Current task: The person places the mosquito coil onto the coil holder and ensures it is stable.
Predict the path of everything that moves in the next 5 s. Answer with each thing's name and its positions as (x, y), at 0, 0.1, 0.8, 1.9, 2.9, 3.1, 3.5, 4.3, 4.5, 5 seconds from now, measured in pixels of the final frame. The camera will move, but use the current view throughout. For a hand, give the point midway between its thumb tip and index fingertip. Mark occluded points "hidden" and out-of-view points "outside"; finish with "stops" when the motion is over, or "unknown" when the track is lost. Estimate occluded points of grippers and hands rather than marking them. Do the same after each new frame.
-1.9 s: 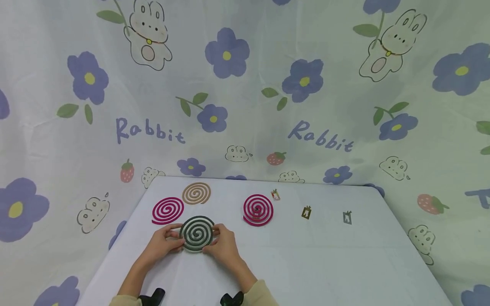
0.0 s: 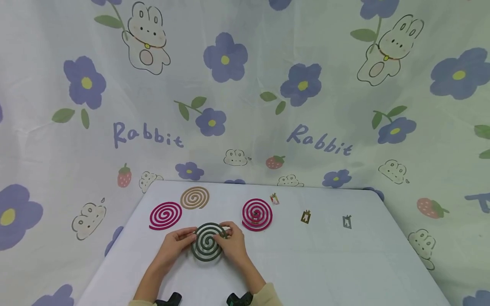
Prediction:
green mosquito coil: (208, 241) (209, 240) (216, 235) (227, 229) (235, 228) (237, 226) (242, 222) (251, 210) (253, 209) (260, 200)
left hand: (190, 236) (191, 236) (198, 235) (211, 230) (220, 227) (222, 225) (227, 220) (237, 206) (239, 203) (247, 194)
right hand: (210, 233) (212, 232) (219, 229) (230, 225) (237, 222) (238, 220) (243, 215) (253, 204) (255, 202) (262, 197)

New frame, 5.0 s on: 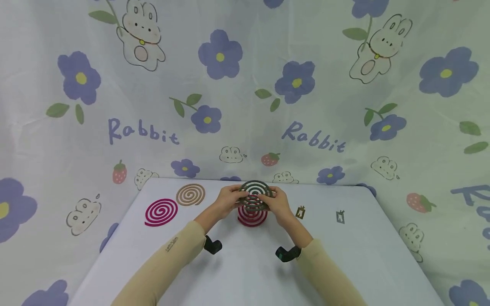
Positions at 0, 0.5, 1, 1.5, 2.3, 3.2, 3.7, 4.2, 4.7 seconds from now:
green mosquito coil: (255, 196) (264, 188) (269, 182) (271, 181) (272, 181) (272, 181) (272, 180) (271, 181) (270, 183)
left hand: (243, 190) (253, 184) (258, 179) (260, 177) (261, 178) (262, 176) (262, 175) (261, 179) (260, 181)
right hand: (257, 193) (265, 186) (270, 180) stops

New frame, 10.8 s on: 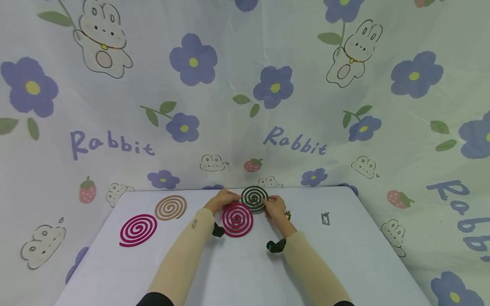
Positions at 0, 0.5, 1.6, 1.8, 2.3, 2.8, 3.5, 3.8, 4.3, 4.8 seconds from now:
left hand: (235, 200) (227, 203) (211, 216) (207, 219) (193, 231) (169, 237) (139, 249) (134, 250) (130, 250) (134, 254)
right hand: (262, 200) (262, 206) (258, 223) (257, 227) (259, 239) (265, 249) (256, 258) (250, 260) (240, 262) (233, 261)

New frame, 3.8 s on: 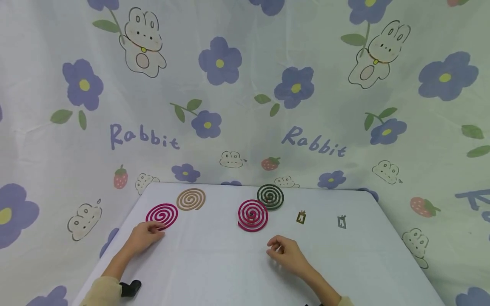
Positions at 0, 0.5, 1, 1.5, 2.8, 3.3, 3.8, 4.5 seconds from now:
magenta mosquito coil: (162, 217) (161, 217) (161, 221) (164, 226) (187, 234) (199, 236) stops
left hand: (157, 234) (154, 234) (157, 238) (160, 244) (179, 254) (190, 257) (187, 253) (178, 239)
right hand: (264, 253) (254, 254) (247, 253) (237, 252) (217, 257) (213, 257) (211, 253) (205, 241)

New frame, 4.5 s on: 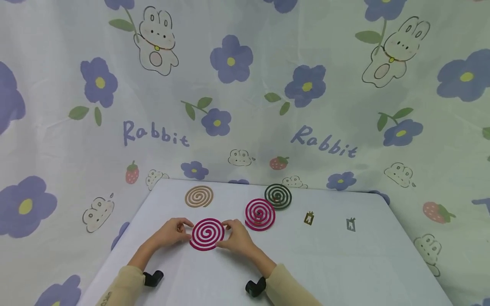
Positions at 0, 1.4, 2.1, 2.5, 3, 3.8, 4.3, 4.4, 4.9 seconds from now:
magenta mosquito coil: (207, 234) (208, 234) (207, 233) (209, 232) (216, 226) (234, 220) (247, 215) (249, 216) (261, 217)
left hand: (186, 235) (190, 235) (190, 231) (192, 228) (199, 222) (217, 214) (231, 212) (233, 212) (247, 212)
right hand: (213, 237) (212, 239) (211, 237) (212, 235) (219, 226) (239, 215) (252, 213) (255, 213) (266, 215)

